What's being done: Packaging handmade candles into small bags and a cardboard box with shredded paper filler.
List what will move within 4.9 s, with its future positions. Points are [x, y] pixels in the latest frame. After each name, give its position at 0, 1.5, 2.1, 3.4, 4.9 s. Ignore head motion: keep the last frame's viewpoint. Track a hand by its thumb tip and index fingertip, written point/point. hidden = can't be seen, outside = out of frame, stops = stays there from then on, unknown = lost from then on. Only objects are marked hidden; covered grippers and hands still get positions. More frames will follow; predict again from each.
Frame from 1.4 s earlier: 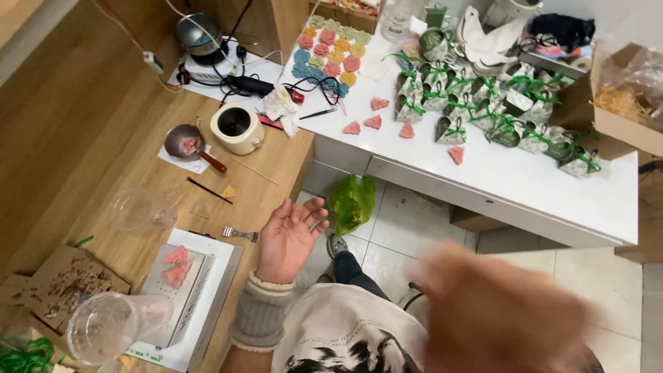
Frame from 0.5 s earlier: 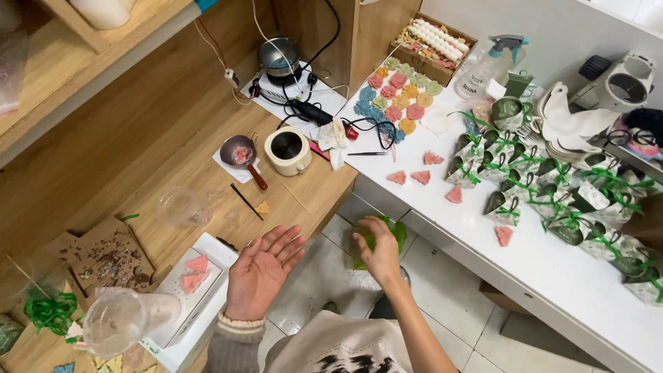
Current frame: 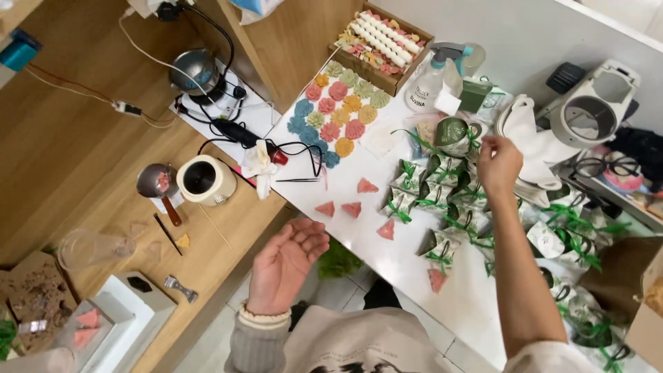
small clear bag with printed card: hidden [335, 226] [190, 369] outside outside
left hand: [284, 224]/[305, 220] [332, 231]/[333, 220] [194, 369]/[193, 351] outside outside
right hand: [485, 138]/[483, 135] [351, 203]/[349, 201] [206, 342]/[203, 334] outside outside

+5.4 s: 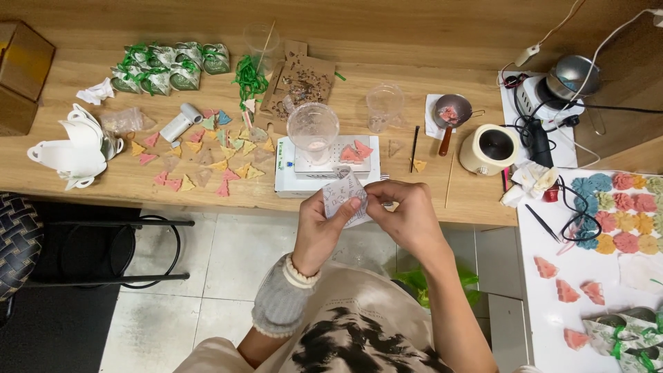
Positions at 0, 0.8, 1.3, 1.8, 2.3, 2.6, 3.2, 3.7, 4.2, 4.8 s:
small clear bag with printed card: [346, 199] [348, 198] [331, 197] [323, 236] [317, 224] [300, 216] [345, 206] [326, 198] [324, 194] [342, 206]
pink triangular candle: [363, 149] [363, 149] [363, 149] [363, 149] [370, 150] [399, 143] [378, 203] [353, 193] [343, 204] [352, 215]
left hand: [356, 201]/[359, 193] [328, 199]/[341, 193] [310, 202]/[315, 194] [300, 222]/[330, 220] [310, 220]/[314, 223] [297, 215]/[311, 224] [337, 201]/[335, 202] [318, 197]/[319, 208] [324, 202]/[337, 199] [339, 202]/[353, 193]
right hand: [370, 201]/[366, 190] [397, 187]/[392, 187] [375, 191]/[374, 186] [362, 252]/[353, 245] [375, 152]/[377, 157] [403, 147]/[402, 150] [375, 213]/[377, 196] [368, 192]/[371, 192] [364, 198]/[363, 194] [419, 209]/[393, 192]

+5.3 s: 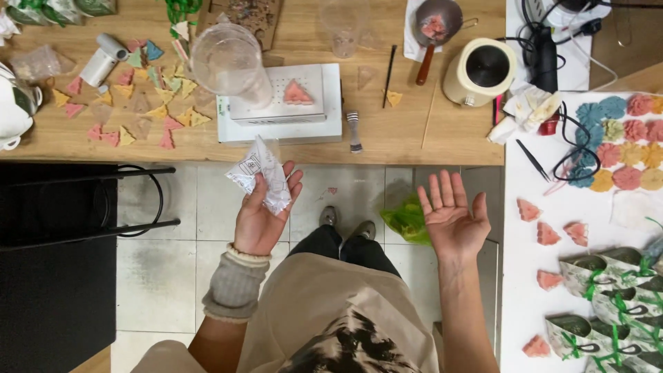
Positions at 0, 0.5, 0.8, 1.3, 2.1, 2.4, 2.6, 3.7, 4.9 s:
small clear bag with printed card: [260, 175] [351, 210] [370, 250] [369, 218] [352, 212] [346, 213] [353, 209] [385, 249] outside
pink triangular candle: [333, 191] [333, 191] [333, 191] [333, 191] [375, 223] [381, 222] [378, 226] [397, 275] outside
left hand: [258, 179]/[278, 163] [348, 211]/[368, 207] [366, 250]/[381, 255] [370, 220]/[375, 223] [352, 211]/[357, 214] [347, 213]/[353, 214] [350, 211]/[356, 212] [384, 254]/[384, 255] outside
right hand: [483, 194]/[456, 174] [537, 279]/[521, 295] [451, 289]/[454, 284] [382, 255]/[391, 248] [375, 225]/[376, 220] [382, 224]/[381, 220] [380, 229]/[377, 222] [419, 278]/[400, 268] outside

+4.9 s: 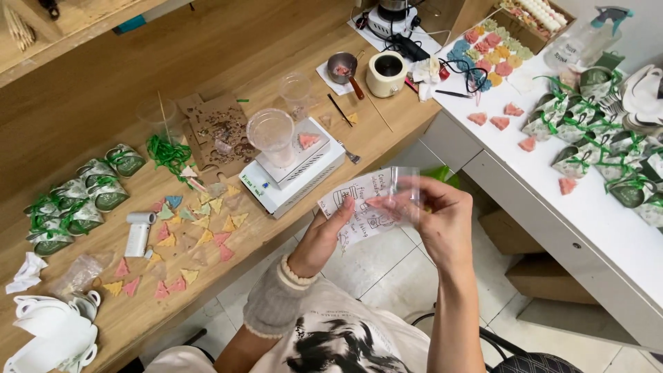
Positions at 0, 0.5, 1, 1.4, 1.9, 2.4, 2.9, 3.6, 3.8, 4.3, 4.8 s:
small clear bag with printed card: [363, 207] [340, 212] [353, 244] [344, 214] [428, 230] [540, 207] [559, 160] [593, 161] [623, 149] [617, 147] [651, 160]
pink triangular candle: [379, 203] [346, 231] [365, 253] [334, 226] [419, 239] [550, 231] [562, 152] hidden hidden hidden outside
left hand: [350, 201]/[365, 190] [312, 204]/[354, 200] [326, 234]/[317, 187] [322, 224]/[328, 207] [420, 216]/[415, 206] [541, 212]/[551, 186] [542, 148]/[549, 145] [592, 140]/[587, 153] [624, 142]/[621, 137] [606, 145]/[604, 136] [603, 140]/[597, 136]
right hand: [391, 201]/[398, 188] [380, 224]/[378, 218] [382, 213]/[395, 179] [397, 204]/[398, 188] [433, 232]/[435, 223] [567, 202]/[566, 197] [564, 173]/[580, 153] [593, 166]/[604, 157] [621, 158]/[624, 160] [618, 152]/[644, 126] [657, 157]/[647, 155]

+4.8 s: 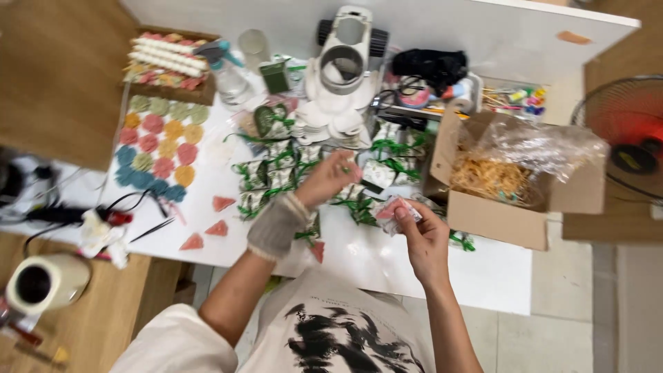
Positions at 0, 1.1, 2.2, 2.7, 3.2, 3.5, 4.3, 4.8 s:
small clear bag with printed card: [397, 213] [370, 191] [368, 183] [360, 182] [355, 182] [363, 185] hidden hidden
pink triangular candle: [392, 209] [371, 183] [363, 178] [356, 179] [350, 177] [363, 182] hidden hidden
green and white petal-fold gift box: [331, 112] [358, 171] [360, 179] [357, 188] [360, 185] [369, 198] [369, 202] [372, 206]
left hand: [356, 173]/[354, 154] [378, 259]/[372, 234] [344, 196]/[351, 197] [345, 208]/[351, 186] [346, 183]/[354, 178] [363, 194]/[360, 181] [357, 192]/[359, 177] [364, 204]/[354, 200]
right hand: [398, 211]/[391, 205] [386, 180]/[374, 179] [369, 177]/[389, 166] [358, 188]/[359, 175] [449, 188]/[466, 169] [400, 199]/[381, 178] [407, 182]/[392, 163] [391, 195]/[381, 182]

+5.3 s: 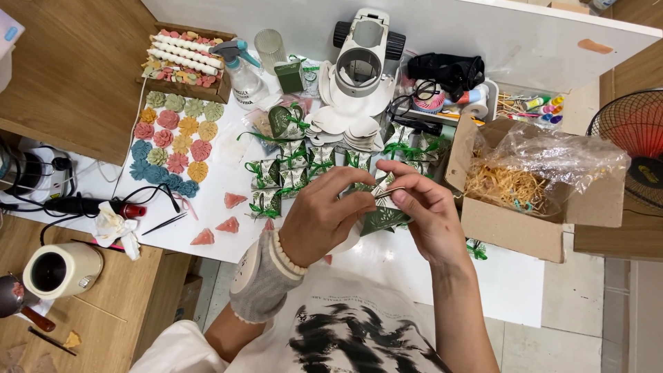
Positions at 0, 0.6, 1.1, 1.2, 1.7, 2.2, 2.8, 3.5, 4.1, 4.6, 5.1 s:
small clear bag with printed card: hidden [369, 224] [387, 254] [386, 251] hidden hidden hidden hidden hidden hidden hidden
pink triangular candle: hidden [367, 224] [386, 250] [385, 246] hidden hidden hidden hidden hidden hidden hidden
green and white petal-fold gift box: [381, 209] [366, 219] [383, 246] [383, 248] [383, 246] [429, 253] stops
small teal-handled scissors: [521, 205] [521, 205] [521, 205] [521, 205] hidden hidden [532, 180] [531, 183] [530, 186] [506, 184] [499, 196]
bunch of shredded paper filler: hidden hidden hidden hidden hidden hidden hidden [496, 176] [481, 160] [487, 154] [527, 143]
left hand: [373, 209]/[368, 199] [352, 249]/[364, 171] [371, 273]/[391, 222] [373, 271]/[386, 225] [366, 257]/[352, 239] [466, 180]/[465, 179] [463, 165]/[482, 151] [468, 179]/[478, 173] [462, 160]/[479, 156] [482, 161]/[491, 154] [529, 152]/[530, 146]
right hand: [395, 193]/[390, 192] [402, 182]/[395, 183] [428, 209]/[420, 201] [445, 211]/[440, 203] [496, 186]/[492, 183] [482, 189]/[486, 187] [527, 191]/[521, 177] [544, 192]/[538, 192] [524, 200]/[547, 186] [512, 189]/[517, 184] [526, 176]/[516, 174]

